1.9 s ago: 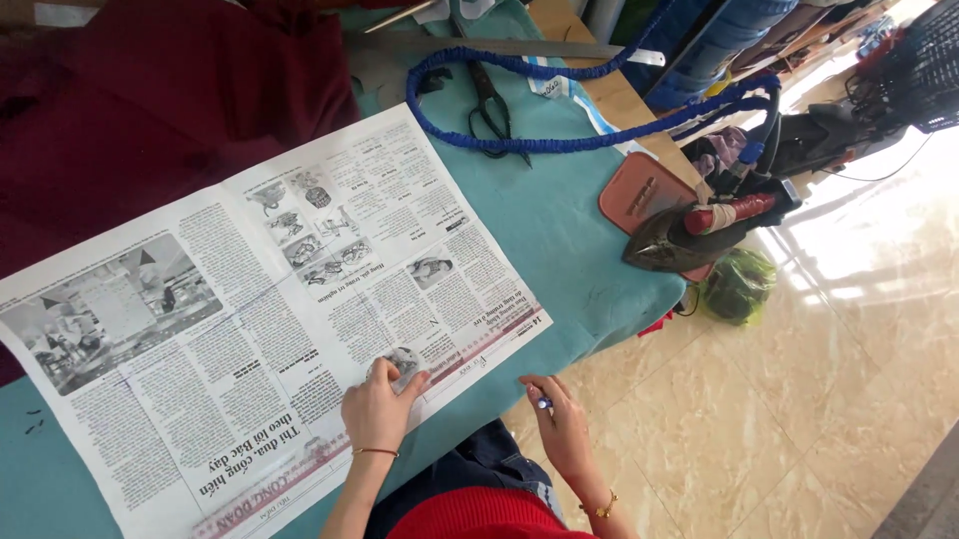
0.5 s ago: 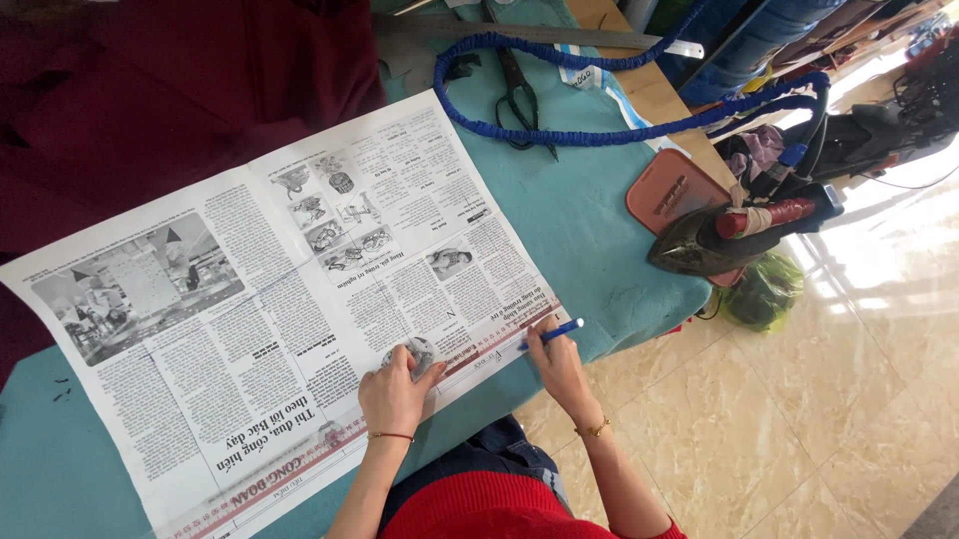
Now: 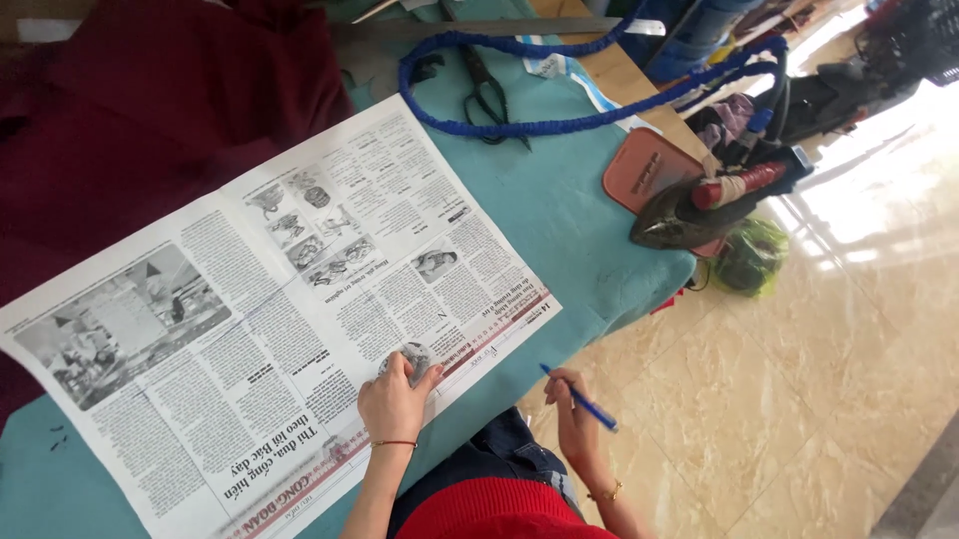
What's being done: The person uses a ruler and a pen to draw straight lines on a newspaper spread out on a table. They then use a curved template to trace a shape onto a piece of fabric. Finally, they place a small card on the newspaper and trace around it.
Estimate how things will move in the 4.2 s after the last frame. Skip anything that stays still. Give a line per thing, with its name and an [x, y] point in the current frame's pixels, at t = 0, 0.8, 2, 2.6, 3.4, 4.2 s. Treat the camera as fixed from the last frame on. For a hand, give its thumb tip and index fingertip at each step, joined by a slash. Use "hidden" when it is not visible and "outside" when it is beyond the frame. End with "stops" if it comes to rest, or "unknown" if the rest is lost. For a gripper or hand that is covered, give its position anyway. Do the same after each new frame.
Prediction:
blue pen: [580, 398] [574, 389] [569, 292] [435, 117] [454, 85] [539, 27]
clear ruler with red markings: [382, 421] [385, 408] [354, 416] [291, 366] stops
blue fabric-wrapped iron cord: [494, 130] [494, 130] [494, 130] [507, 126] [505, 127] [551, 138]
black fabric scrap: [427, 67] [427, 67] [427, 67] [427, 67] [445, 62] [500, 70]
left hand: [440, 366]/[408, 379] [440, 368]/[407, 378] [423, 356]/[401, 362] [430, 420]/[400, 366] [426, 399]/[403, 384] [424, 393]/[395, 376]
right hand: [563, 382]/[549, 378] [558, 377]/[538, 370] [551, 290]/[541, 301] [444, 126]/[450, 122] [455, 93]/[461, 84] [516, 56]/[519, 60]

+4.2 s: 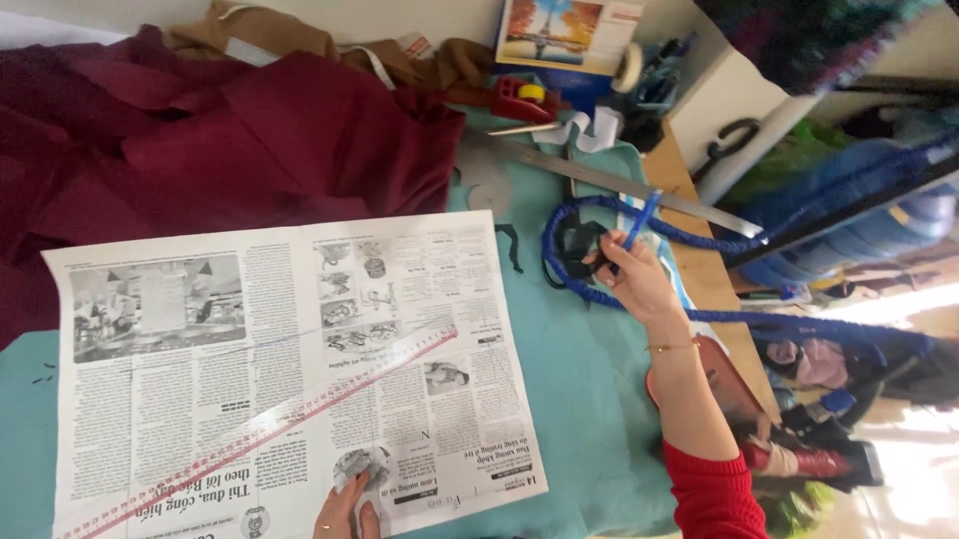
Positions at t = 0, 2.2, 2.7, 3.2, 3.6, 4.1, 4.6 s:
blue pen: [638, 226] [641, 207] [508, 182] [549, 198] [565, 366] [636, 509] outside
translucent French curve template: [482, 177] [482, 177] [483, 188] [505, 201] [538, 335] [509, 393] [509, 393]
black fabric scrap: [586, 244] [705, 290] stops
white and blue striped strip: [667, 262] [643, 226] [647, 250] stops
left hand: [369, 501]/[351, 467] [380, 511]/[369, 471] [388, 520]/[371, 484] [355, 530]/[342, 504] [367, 518]/[365, 499] [457, 535]/[462, 515] [458, 537]/[469, 522]
right hand: [606, 239]/[607, 245] [633, 217]/[636, 235] [472, 208]/[524, 196] [543, 218]/[542, 219] [549, 403]/[544, 405] [617, 533]/[599, 512] outside/[814, 525]

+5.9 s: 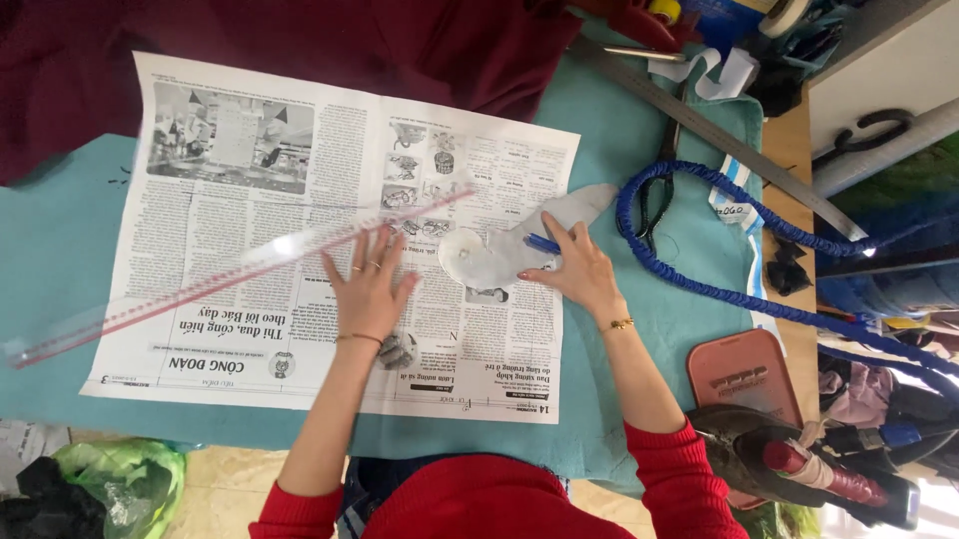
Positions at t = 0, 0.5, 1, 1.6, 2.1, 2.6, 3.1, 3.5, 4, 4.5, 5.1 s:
blue pen: [545, 246] [538, 219] [586, 315] [645, 358] [785, 252] [872, 52] [799, 102] [597, 330] [603, 348] [595, 374] [617, 366]
translucent French curve template: [517, 246] [510, 252] [538, 328] [560, 368] [576, 358] [576, 358] [576, 358] [555, 364] [560, 376] [551, 386] [568, 395]
black fabric scrap: [787, 271] [787, 271] [787, 271] [787, 271] [797, 249] [853, 50] hidden hidden hidden hidden hidden
left hand: [419, 271]/[403, 231] [463, 293]/[438, 255] [446, 311]/[436, 273] [478, 369]/[478, 334] [479, 378]/[479, 341] [470, 367]/[463, 344] [469, 359]/[470, 324] [492, 405]/[501, 379] [539, 500]/[556, 457] [554, 510]/[561, 457] [557, 503]/[567, 459]
right hand: [519, 279]/[542, 217] [531, 277]/[534, 212] [589, 278]/[580, 282] [665, 362]/[641, 324] [778, 266]/[798, 248] [834, 66]/[839, 74] [769, 123]/[758, 115] [586, 360]/[600, 329] [582, 382]/[603, 354] [582, 414]/[601, 357] [600, 373]/[615, 370]

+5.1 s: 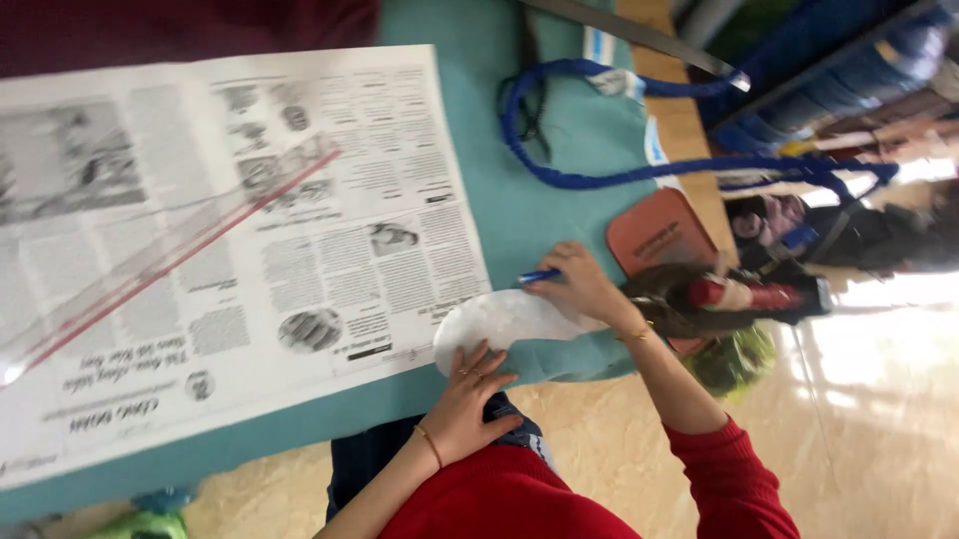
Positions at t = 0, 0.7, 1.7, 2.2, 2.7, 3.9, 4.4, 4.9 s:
blue pen: [541, 275] [532, 329] [547, 314] [547, 312] [551, 301] stops
translucent French curve template: [509, 320] [503, 313] [503, 307] [502, 307] [498, 299] [510, 301] stops
left hand: [521, 419]/[520, 377] [525, 421]/[515, 363] [524, 405]/[508, 349] [520, 400]/[505, 351] [517, 398]/[503, 350] stops
right hand: [527, 287]/[540, 280] [545, 335]/[524, 305] [573, 323]/[547, 294] [571, 321]/[552, 298] [577, 301]/[552, 285] [584, 296]/[561, 282] [579, 300]/[557, 283] [576, 304]/[554, 285]

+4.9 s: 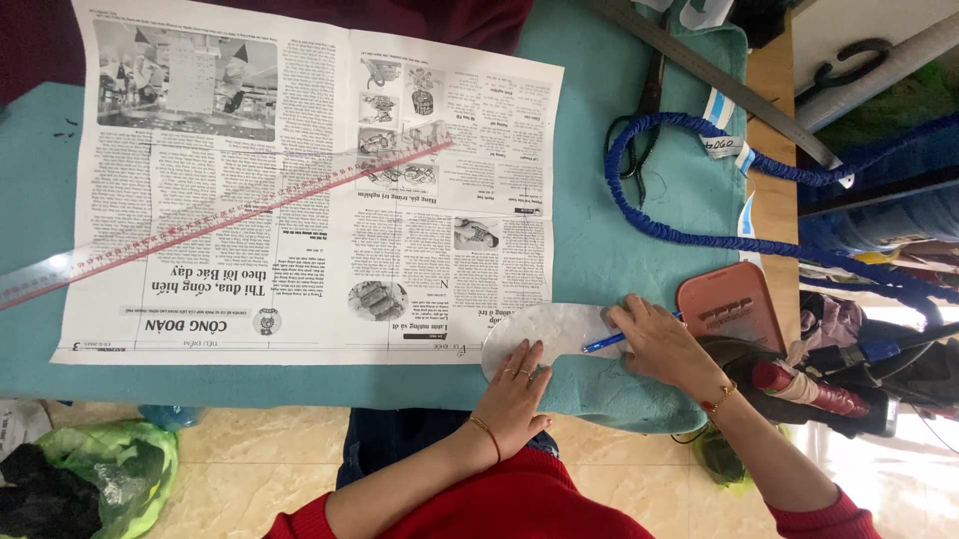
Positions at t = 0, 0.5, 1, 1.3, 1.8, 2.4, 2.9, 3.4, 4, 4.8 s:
blue pen: [608, 341] [610, 337] [553, 314] [493, 321] [496, 319] [585, 290] [513, 326] [531, 330] [598, 343] hidden
translucent French curve template: [553, 328] [553, 327] [568, 333] [572, 329] [576, 327] [563, 329] [574, 329] [577, 332] [561, 332] [328, 371]
left hand: [549, 418]/[548, 371] [547, 421]/[549, 373] [545, 422]/[549, 369] [546, 422]/[551, 370] [548, 421]/[552, 369] [545, 422]/[552, 372] [547, 422]/[553, 372] [547, 424]/[552, 375] [524, 363]/[521, 342] [237, 441]/[224, 450]
right hand: [629, 349]/[615, 325] [632, 347]/[619, 321] [537, 317]/[529, 322] [478, 333]/[489, 343] [479, 332]/[493, 341] [570, 289]/[573, 292] [493, 329]/[496, 335] [522, 335]/[520, 344] [608, 358]/[571, 310] unknown

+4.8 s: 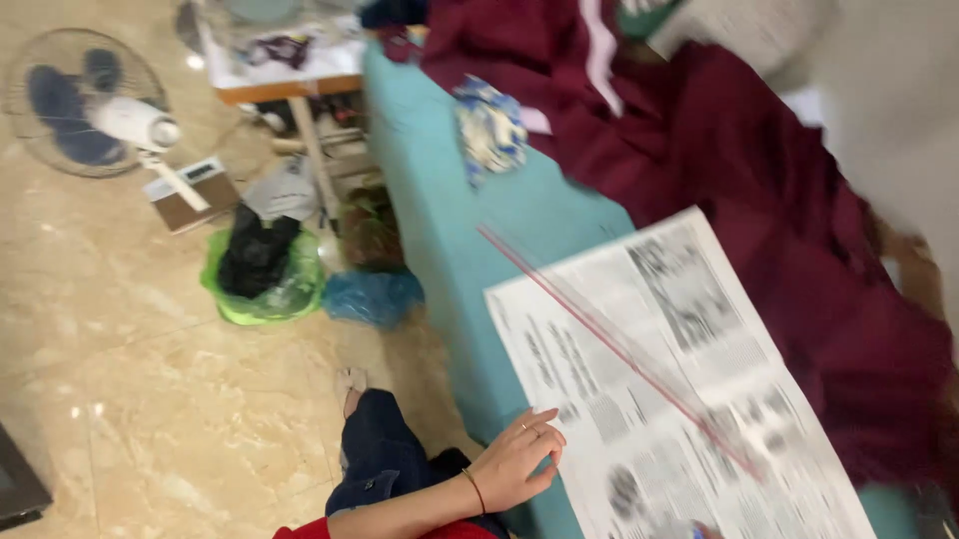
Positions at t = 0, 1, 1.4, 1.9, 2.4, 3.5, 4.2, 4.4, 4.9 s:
blue pen: hidden [294, 254] [310, 209] [288, 216] [295, 195] [245, 220] [258, 198] stops
left hand: [549, 466]/[547, 464] [300, 264]/[310, 261] [282, 207]/[300, 208] [263, 213]/[284, 217] [273, 191]/[292, 195] [221, 225]/[241, 222] [240, 198]/[257, 197] stops

